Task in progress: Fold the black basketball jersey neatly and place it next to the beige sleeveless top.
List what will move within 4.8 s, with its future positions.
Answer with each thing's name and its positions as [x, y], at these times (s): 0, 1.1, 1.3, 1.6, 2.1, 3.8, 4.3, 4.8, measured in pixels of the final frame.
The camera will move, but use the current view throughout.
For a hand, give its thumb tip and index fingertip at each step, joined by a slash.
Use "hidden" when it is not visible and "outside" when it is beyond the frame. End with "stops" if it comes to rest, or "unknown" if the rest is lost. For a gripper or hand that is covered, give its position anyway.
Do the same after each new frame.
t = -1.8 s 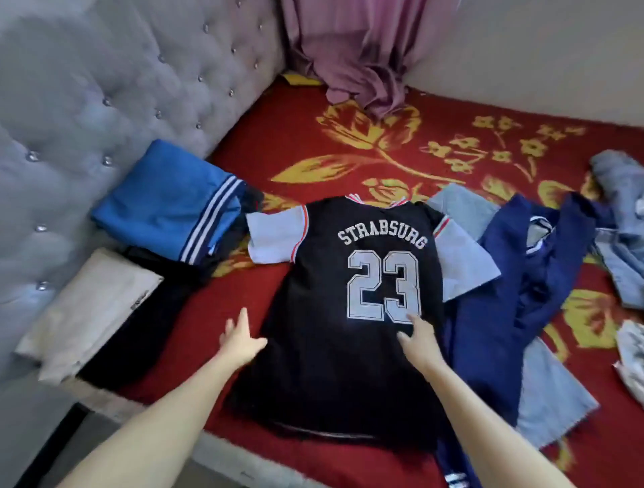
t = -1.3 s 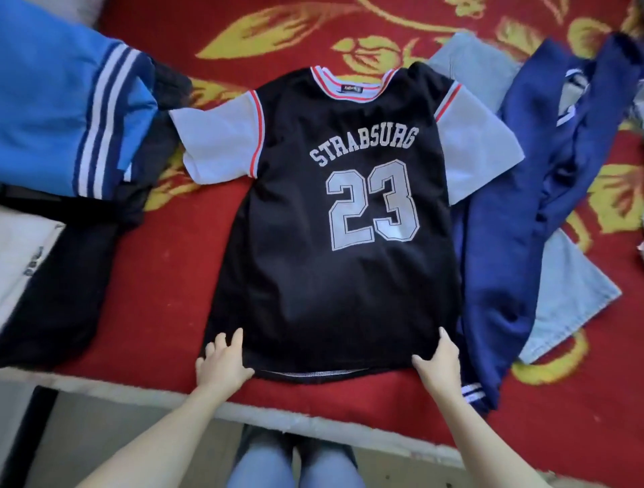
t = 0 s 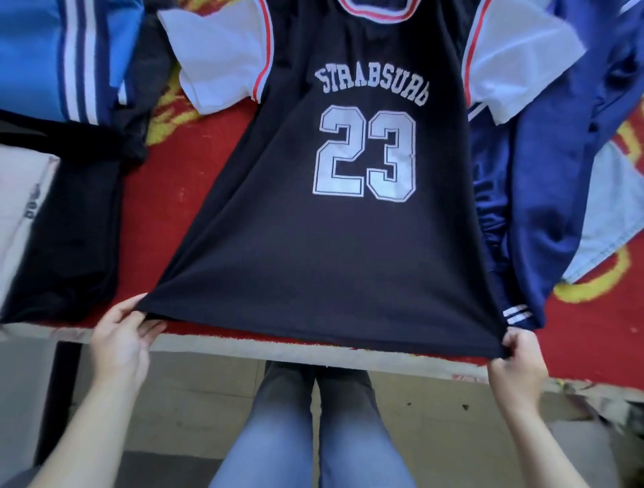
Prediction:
black basketball jersey: [347, 176] [342, 206] [343, 206] [343, 206] [348, 207] [349, 190] [350, 199] [351, 198]
left hand: [144, 311]/[157, 296] [174, 347]/[186, 336] [203, 279]/[206, 273] [252, 205]/[247, 193] [274, 139]/[267, 116] [231, 42]/[206, 41] [287, 142]/[287, 105] [280, 43]/[254, 37]
right hand: [503, 353]/[499, 338] [457, 374]/[460, 353] [432, 338]/[437, 310] [463, 217]/[475, 206] [480, 123]/[492, 132] [422, 164]/[432, 135] [426, 147]/[435, 148] [472, 45]/[478, 38]

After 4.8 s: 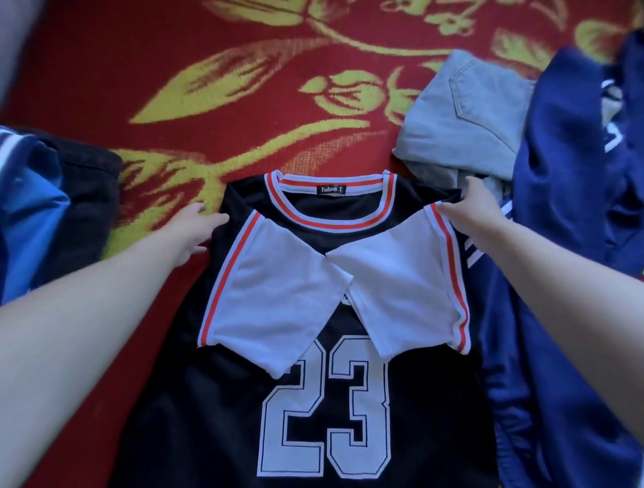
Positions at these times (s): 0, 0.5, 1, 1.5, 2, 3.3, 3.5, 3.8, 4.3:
black basketball jersey: [322, 387] [323, 384] [323, 393] [317, 446] [312, 447] outside outside outside outside
left hand: [228, 214]/[203, 204] [210, 177]/[213, 175] [209, 193]/[211, 194] [159, 376]/[167, 372] [207, 313]/[218, 273] [156, 433]/[187, 360] [144, 413]/[162, 392] outside/[80, 466] outside
right hand: [444, 202]/[449, 191] [471, 216]/[479, 204] [477, 222]/[489, 212] [512, 398]/[499, 388] [457, 326]/[446, 288] [478, 463]/[460, 397] [494, 433]/[496, 436] [543, 477]/[539, 454] outside

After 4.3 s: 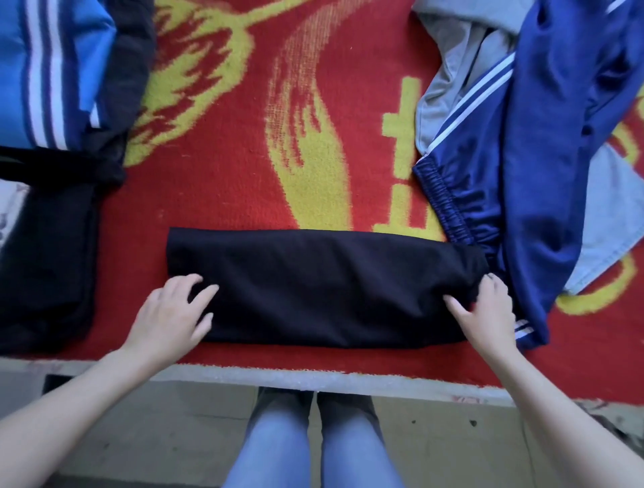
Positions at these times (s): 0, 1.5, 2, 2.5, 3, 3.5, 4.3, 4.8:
black basketball jersey: [327, 289] [255, 286] [254, 278] [208, 246] hidden hidden outside hidden
left hand: [205, 314]/[199, 297] [188, 283]/[177, 254] [223, 344]/[245, 284] [173, 249]/[192, 218] unknown
right hand: [439, 296]/[465, 286] [300, 387]/[294, 325] [313, 338]/[281, 290] [306, 238]/[263, 219] unknown

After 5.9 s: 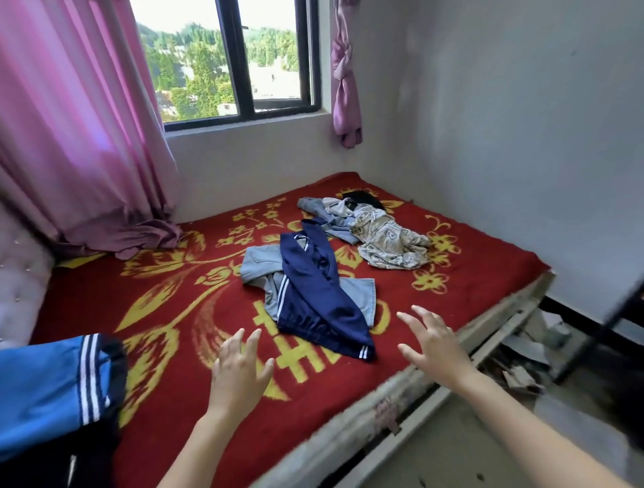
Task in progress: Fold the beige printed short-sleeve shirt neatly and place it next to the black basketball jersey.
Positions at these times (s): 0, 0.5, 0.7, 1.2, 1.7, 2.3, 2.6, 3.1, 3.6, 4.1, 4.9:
beige letter-print short-sleeve shirt: [387, 241] [387, 241] [387, 241] [387, 241] [387, 241] [387, 241] [387, 241] [394, 227] [398, 216] [396, 221] [364, 263]
left hand: [272, 353]/[256, 322] [412, 307]/[395, 283] [435, 310]/[417, 291] [412, 264]/[399, 254] [405, 258]/[394, 254] [392, 275]/[382, 270] [383, 276]/[373, 277] [387, 264]/[375, 270] [397, 235]/[377, 224] [367, 195]/[370, 194] [312, 233]/[297, 227]
right hand: [397, 340]/[398, 305] [541, 314]/[541, 286] [568, 314]/[565, 290] [522, 265]/[518, 250] [470, 254]/[463, 245] [427, 264]/[417, 261] [414, 262]/[401, 260] [420, 258]/[419, 248] [411, 194]/[411, 192] [412, 161]/[412, 157] [370, 210]/[366, 211]

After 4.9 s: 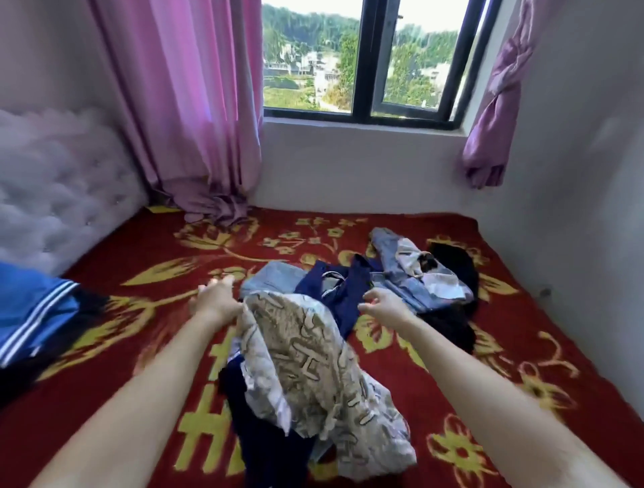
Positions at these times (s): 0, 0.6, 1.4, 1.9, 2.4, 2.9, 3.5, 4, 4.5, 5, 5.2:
beige letter-print short-sleeve shirt: [317, 377] [328, 392] [346, 363] [350, 337] [331, 315] [357, 344] [344, 350] [303, 333] [214, 366] outside outside
left hand: [241, 301]/[234, 281] [284, 454]/[280, 437] [359, 372]/[344, 325] [361, 247]/[354, 250] [335, 203]/[330, 211] [323, 239]/[323, 206] [330, 248]/[330, 250] [282, 213]/[278, 196] [129, 244]/[133, 239] outside outside
right hand: [358, 306]/[362, 302] [394, 478]/[394, 448] [390, 329]/[405, 335] [410, 319]/[407, 280] [389, 334]/[394, 315] [362, 204]/[357, 202] [398, 231]/[397, 233] [366, 339]/[359, 301] [278, 327]/[287, 287] [100, 444]/[79, 404] [43, 468]/[32, 456]

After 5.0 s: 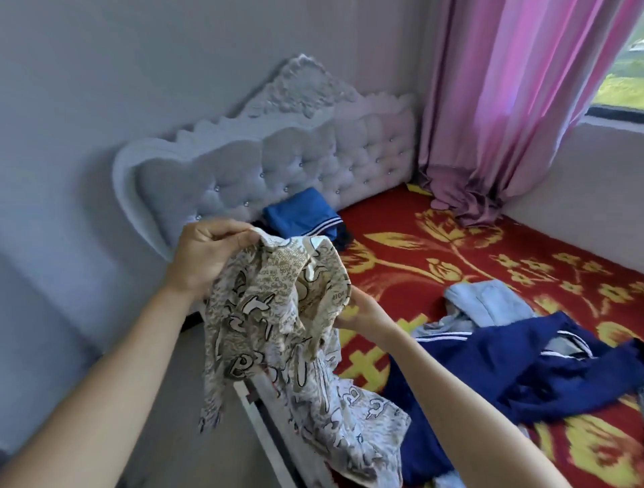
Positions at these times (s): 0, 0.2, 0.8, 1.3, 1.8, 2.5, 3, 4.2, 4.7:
beige letter-print short-sleeve shirt: [292, 347] [258, 355] [277, 317] [292, 334] [323, 299] [349, 299] [355, 306] [350, 322] [338, 340]
left hand: [264, 237]/[263, 228] [220, 227]/[215, 223] [233, 210]/[235, 214] [268, 243]/[264, 250] [308, 213]/[302, 223] [290, 305]/[292, 298] [286, 308]/[282, 313] [264, 321]/[266, 325] [252, 334]/[250, 321]
right hand: [323, 323]/[324, 292] [299, 312]/[298, 303] [341, 251]/[341, 255] [350, 294]/[357, 300] [380, 247]/[379, 250] [349, 347]/[361, 358] [364, 370]/[368, 378] [379, 435]/[379, 433] [370, 437]/[378, 446]

